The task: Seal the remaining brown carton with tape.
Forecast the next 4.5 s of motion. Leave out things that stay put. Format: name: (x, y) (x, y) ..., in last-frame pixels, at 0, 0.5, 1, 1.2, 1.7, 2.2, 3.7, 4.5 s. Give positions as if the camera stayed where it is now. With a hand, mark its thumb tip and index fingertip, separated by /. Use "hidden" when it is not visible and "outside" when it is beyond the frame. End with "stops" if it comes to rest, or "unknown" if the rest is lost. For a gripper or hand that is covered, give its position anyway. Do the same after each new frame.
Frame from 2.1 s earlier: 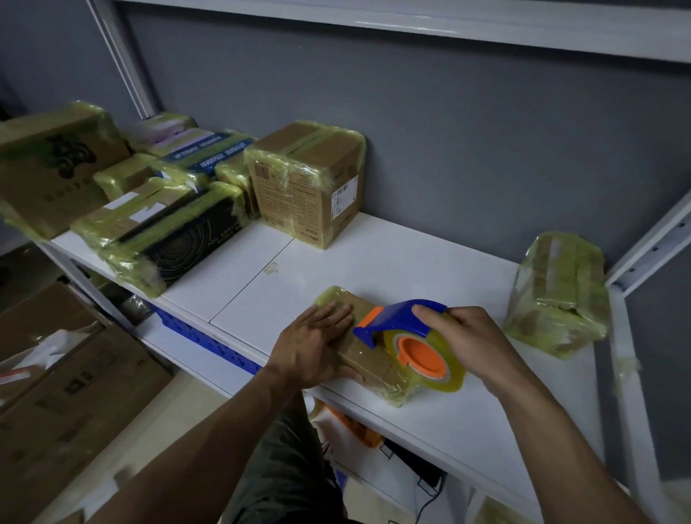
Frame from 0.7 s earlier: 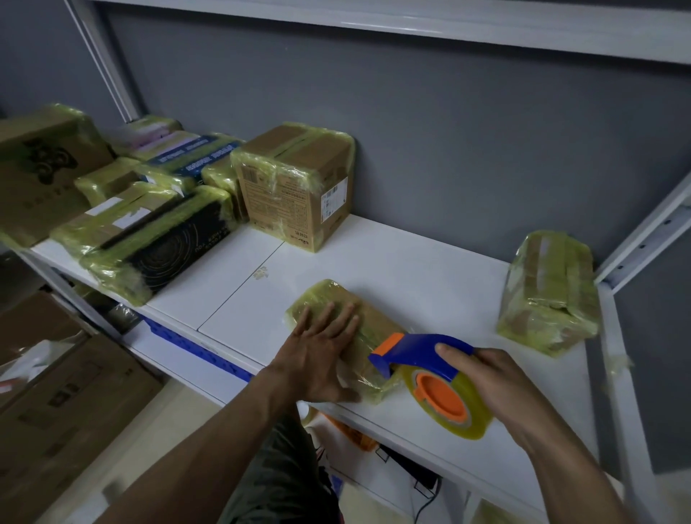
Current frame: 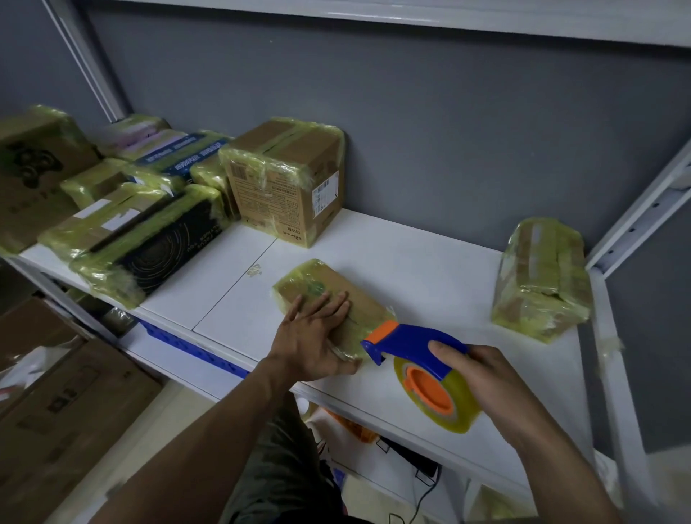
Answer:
small brown carton with green logo: (335, 311) (333, 303) (334, 300) (333, 301) (333, 301) (338, 307) (278, 316) (340, 303)
blue and orange tape dispenser: (425, 370) (421, 373) (426, 382) (441, 394) (428, 398) (419, 387) (408, 371) (439, 367)
left hand: (362, 364)/(349, 297) (365, 357)/(367, 310) (355, 349)/(363, 305) (355, 346)/(362, 305) (377, 340)/(363, 308) (369, 331)/(365, 314) (324, 337)/(319, 316) (347, 355)/(353, 315)
right hand: (429, 346)/(423, 363) (434, 360)/(425, 373) (417, 358)/(432, 391) (436, 367)/(440, 395) (417, 364)/(434, 394) (403, 361)/(418, 378) (393, 350)/(417, 367) (433, 350)/(429, 364)

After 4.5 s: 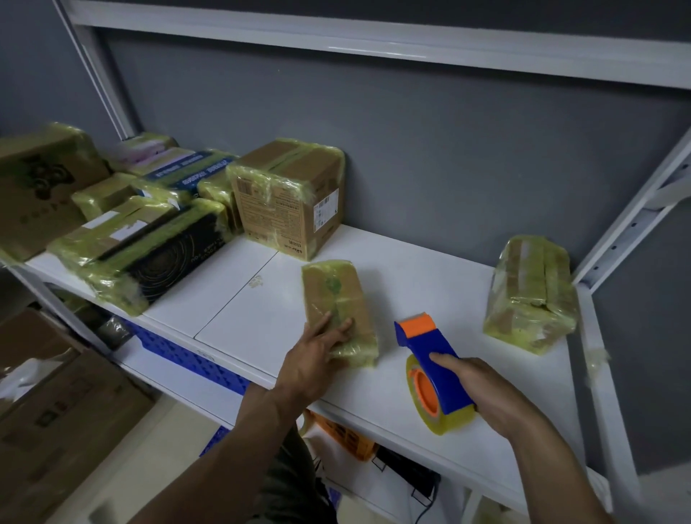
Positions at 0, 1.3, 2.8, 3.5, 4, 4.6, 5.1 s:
small brown carton with green logo: (339, 312) (363, 313) stops
blue and orange tape dispenser: (434, 374) (417, 391) (404, 398) (407, 401) (395, 366) (390, 356) (393, 357)
left hand: (346, 363)/(352, 324) (367, 342)/(375, 346) (353, 352)/(362, 357) (319, 347)/(324, 349) (311, 342)/(312, 342) (330, 343)/(318, 340) (338, 351)/(340, 330)
right hand: (429, 356)/(425, 371) (414, 401)/(420, 400) (402, 409)/(408, 403) (395, 418)/(426, 409) (377, 368)/(411, 371) (365, 363)/(402, 333) (371, 363)/(406, 336)

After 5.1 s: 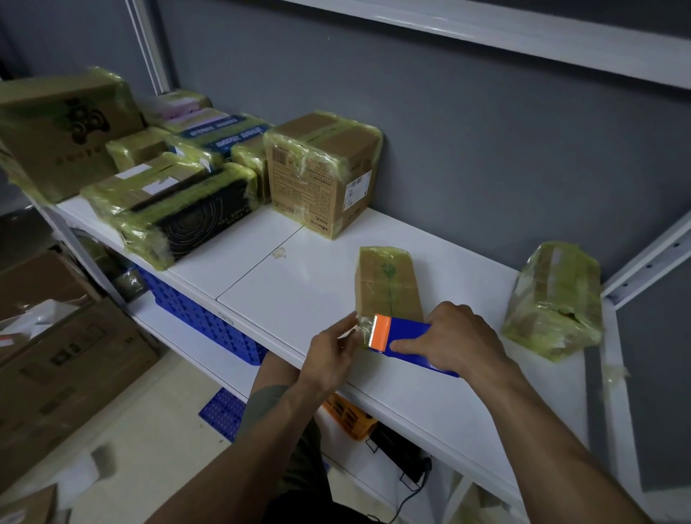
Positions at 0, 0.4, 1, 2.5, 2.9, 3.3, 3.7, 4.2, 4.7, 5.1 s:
small brown carton with green logo: (388, 296) (385, 296) (386, 312) (373, 324) (374, 320) (373, 318) (369, 310) (361, 305) stops
blue and orange tape dispenser: (415, 344) (423, 350) (443, 360) (456, 388) (452, 385) (446, 387) (430, 384) (449, 387) (443, 381) (422, 371)
left hand: (360, 331)/(363, 310) (370, 345)/(375, 326) (361, 352)/(366, 340) (340, 366)/(352, 352) (343, 378)/(372, 349) (367, 377)/(385, 352) (339, 357)/(365, 341) (332, 357)/(368, 333) (355, 359)/(364, 343) (365, 359)/(365, 339)
right hand: (392, 347)/(429, 326) (401, 352)/(436, 342) (425, 370)/(462, 362) (430, 395)/(474, 394) (426, 389)/(467, 388) (419, 389)/(461, 393) (410, 387)/(454, 392) (427, 387)/(470, 394) (419, 382)/(457, 382) (400, 370)/(434, 361)

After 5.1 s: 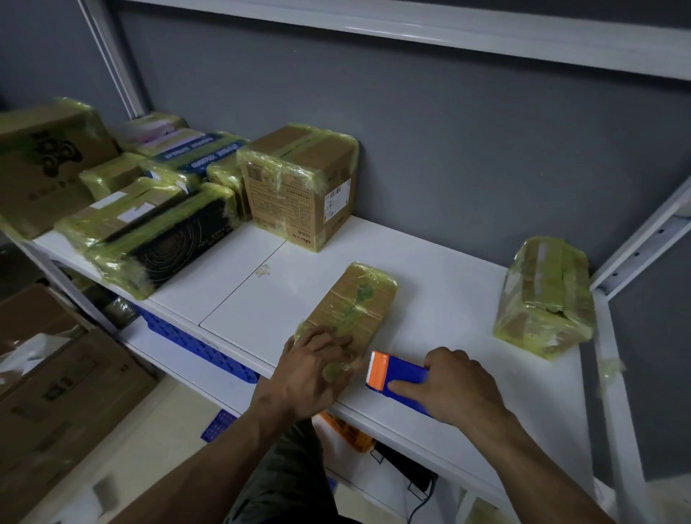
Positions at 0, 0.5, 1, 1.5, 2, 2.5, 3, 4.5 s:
small brown carton with green logo: (348, 320) (348, 316) (346, 313) (346, 312) (351, 317) (342, 332) (361, 322) (370, 307)
blue and orange tape dispenser: (411, 385) (405, 378) (407, 369) (421, 359) (436, 366) (451, 366) (449, 366) (416, 394)
left hand: (352, 377)/(351, 355) (355, 369)/(355, 353) (357, 364)/(353, 353) (369, 361)/(328, 307) (364, 363)/(329, 308) (289, 328)/(319, 290) (372, 368)/(373, 333) (358, 355)/(368, 359)
right hand: (388, 386)/(423, 372) (382, 372)/(417, 368) (383, 364)/(419, 366) (409, 351)/(439, 365) (425, 348)/(445, 375) (444, 340)/(457, 377) (444, 342)/(453, 374) (403, 399)/(424, 399)

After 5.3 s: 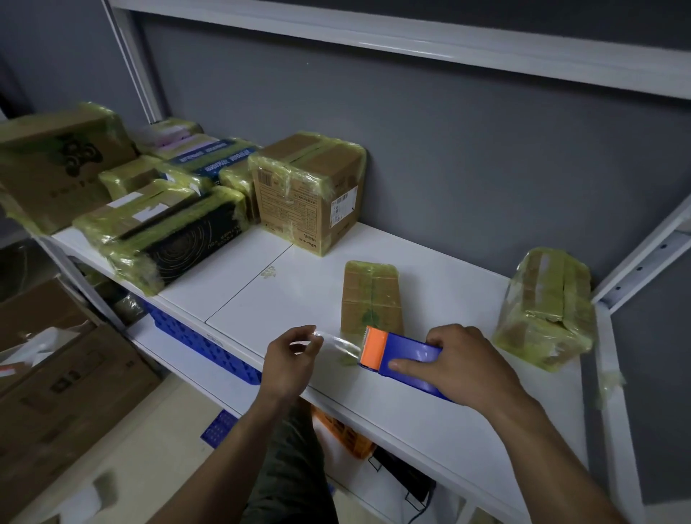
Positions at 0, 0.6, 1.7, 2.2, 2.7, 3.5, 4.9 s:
small brown carton with green logo: (371, 310) (371, 310) (372, 309) (367, 320) (362, 319) (358, 318) (355, 315)
blue and orange tape dispenser: (409, 361) (407, 357) (411, 363) (424, 374) (419, 371) (426, 371) (423, 376)
left hand: (320, 334)/(315, 325) (331, 334)/(325, 329) (352, 354)/(358, 334) (339, 372)/(348, 356) (346, 360)/(352, 348) (340, 362)/(357, 337) (350, 365)/(363, 350)
right hand: (390, 365)/(433, 367) (382, 359)/(416, 341) (387, 364)/(422, 360) (398, 380)/(438, 377) (394, 377)/(434, 374) (400, 376)/(440, 372) (397, 379)/(437, 381)

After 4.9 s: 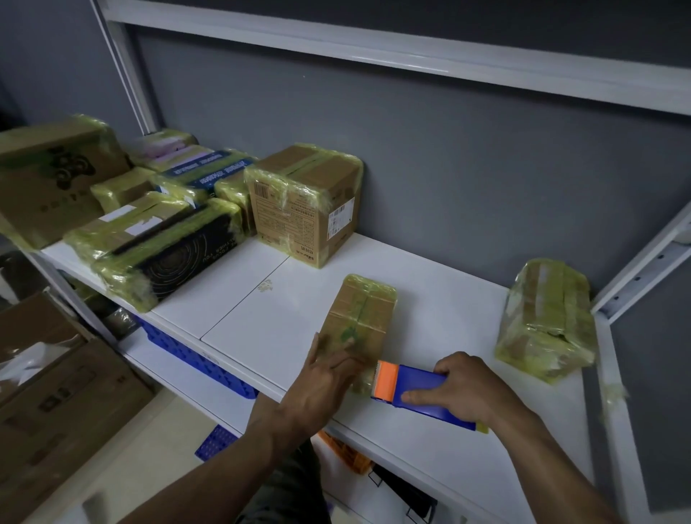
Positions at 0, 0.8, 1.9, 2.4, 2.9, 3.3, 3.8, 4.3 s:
small brown carton with green logo: (355, 331) (355, 329) (366, 338) (362, 334) (362, 336) (359, 337) (354, 335) (334, 316)
blue and orange tape dispenser: (425, 394) (430, 401) (424, 399) (419, 400) (416, 394) (414, 395) (402, 389) (410, 389)
left hand: (350, 382)/(363, 368) (335, 376)/(357, 363) (347, 380)/(365, 364) (351, 389)/(367, 375) (344, 378)/(360, 366) (340, 376)/(356, 365) (319, 362)/(328, 354) (314, 339)/(330, 328)
right hand: (399, 398)/(440, 399) (411, 403)/(452, 407) (399, 401)/(436, 395) (395, 400)/(435, 391) (395, 397)/(428, 384) (392, 394)/(429, 396) (384, 390)/(414, 396) (389, 390)/(420, 379)

